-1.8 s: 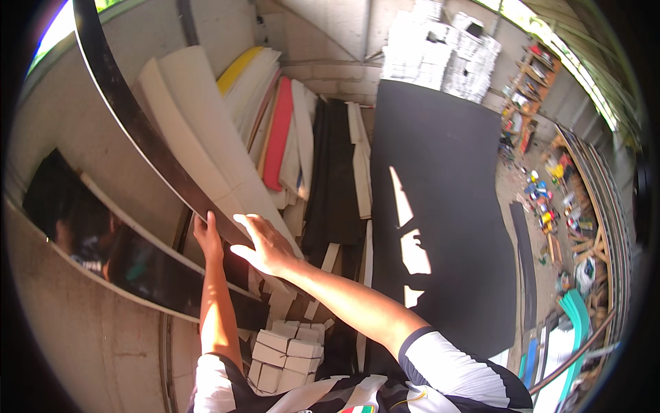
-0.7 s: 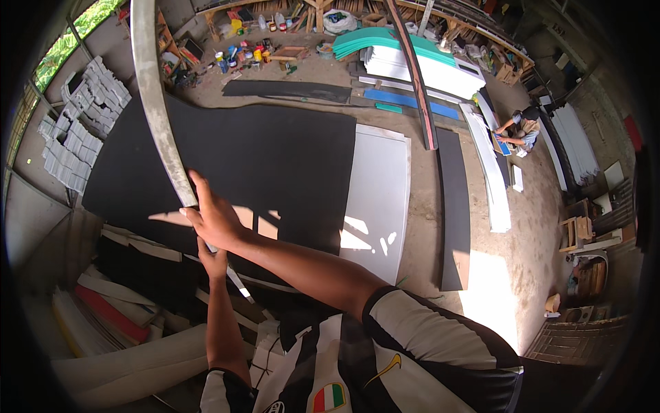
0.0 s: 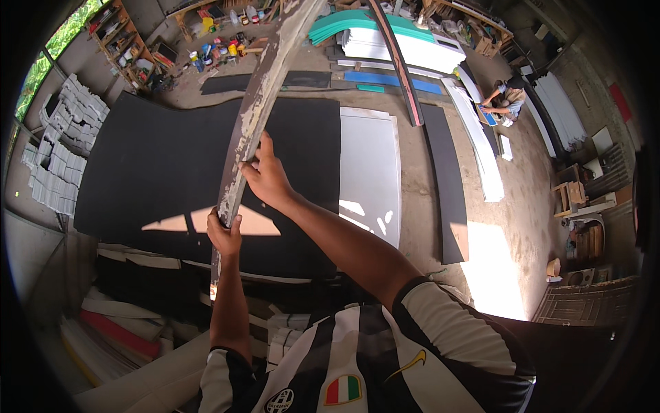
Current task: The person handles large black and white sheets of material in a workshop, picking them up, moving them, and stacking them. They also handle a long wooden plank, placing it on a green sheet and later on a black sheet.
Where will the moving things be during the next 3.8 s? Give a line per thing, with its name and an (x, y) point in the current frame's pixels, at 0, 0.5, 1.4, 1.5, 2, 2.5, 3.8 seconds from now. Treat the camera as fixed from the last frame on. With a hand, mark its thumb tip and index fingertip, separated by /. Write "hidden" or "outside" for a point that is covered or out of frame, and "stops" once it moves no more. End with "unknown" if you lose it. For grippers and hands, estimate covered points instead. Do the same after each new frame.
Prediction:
long metal bar with peeling paint: (242, 150) (251, 135) (291, 142) (292, 148) (301, 177) (304, 186) (288, 164)
left hand: (240, 215)/(219, 207) (250, 201)/(229, 194) (267, 196)/(251, 183) (269, 197)/(254, 184) (292, 193)/(280, 184) (300, 193)/(289, 187) (333, 161)/(331, 163)
right hand: (245, 163)/(260, 129) (262, 147)/(279, 115) (287, 143)/(299, 129) (288, 145)/(299, 134) (296, 169)/(303, 152) (300, 178)/(303, 167) (331, 160)/(331, 158)

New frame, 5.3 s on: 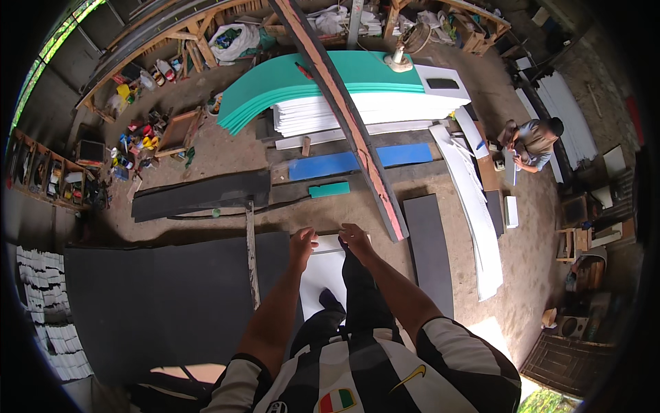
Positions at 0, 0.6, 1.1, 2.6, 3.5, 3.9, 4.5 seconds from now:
long wooden plank: (338, 98) (331, 74) (330, 86) (169, 210) (270, 392) (288, 371) (279, 350)
left hand: (313, 230)/(313, 230) (326, 170)/(325, 176) (327, 165)/(327, 170) (239, 218)/(238, 224) (282, 353)/(279, 344) (308, 364)/(308, 357) (292, 354)/(291, 349)
right hand: (340, 234)/(343, 226) (346, 149)/(353, 146) (344, 120)/(355, 115) (311, 252)/(311, 243) (294, 278)/(289, 283) (302, 287)/(301, 288) (282, 297)/(283, 298)

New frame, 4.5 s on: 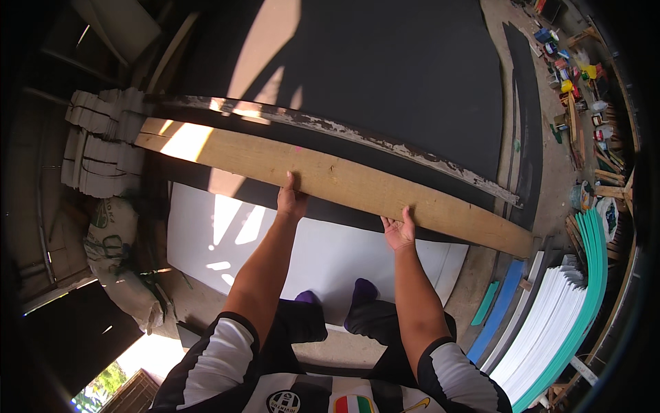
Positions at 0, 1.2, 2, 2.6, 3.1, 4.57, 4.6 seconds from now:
long wooden plank: (340, 181) (275, 164) (265, 160) (240, 155) (233, 153) stops
small black foam scrap: hidden hidden (156, 170) (163, 164) (167, 211) (149, 229) (149, 229)
left hand: (288, 172)/(293, 170) (258, 196)/(231, 178) (202, 176)/(194, 179) (162, 169)/(160, 171) (162, 204)/(159, 207) (169, 214)/(161, 220) (177, 209)/(171, 216)
right hand: (408, 205)/(398, 200) (281, 173)/(281, 151) (276, 170)/(277, 150) (231, 151)/(233, 134) (230, 152)/(232, 135) (224, 157)/(227, 140) (222, 157)/(226, 140)

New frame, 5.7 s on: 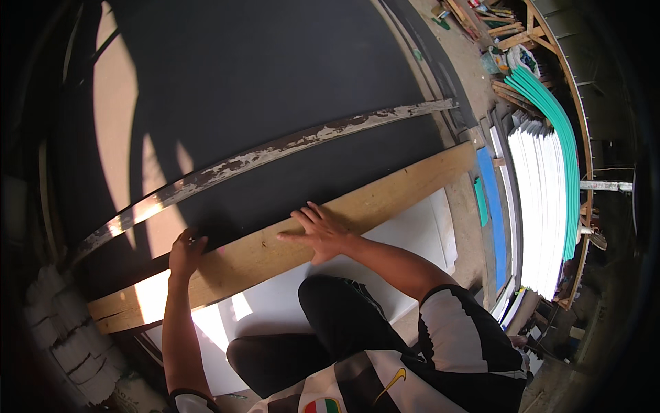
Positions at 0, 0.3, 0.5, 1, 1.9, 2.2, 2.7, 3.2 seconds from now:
long wooden plank: (284, 246) (305, 288) (316, 296) (323, 305) (280, 255) (257, 261) (261, 255) (259, 254)
large black foam sheet: (237, 83) (235, 95) (238, 96) (247, 106) (249, 92) (192, 98) (182, 92) (178, 90)
left hand: (206, 243)/(195, 229) (258, 281)/(250, 246) (262, 283)/(260, 250) (250, 276)/(245, 260) (231, 254)/(220, 250) (247, 257)/(233, 248) (252, 258)/(242, 251) (254, 259)/(244, 254)
right hand: (314, 256)/(280, 236) (320, 302)/(284, 288) (327, 314)/(290, 303) (330, 321)/(297, 313) (296, 273)/(262, 256) (291, 263)/(260, 247) (287, 250)/(263, 232) (286, 250)/(260, 230)

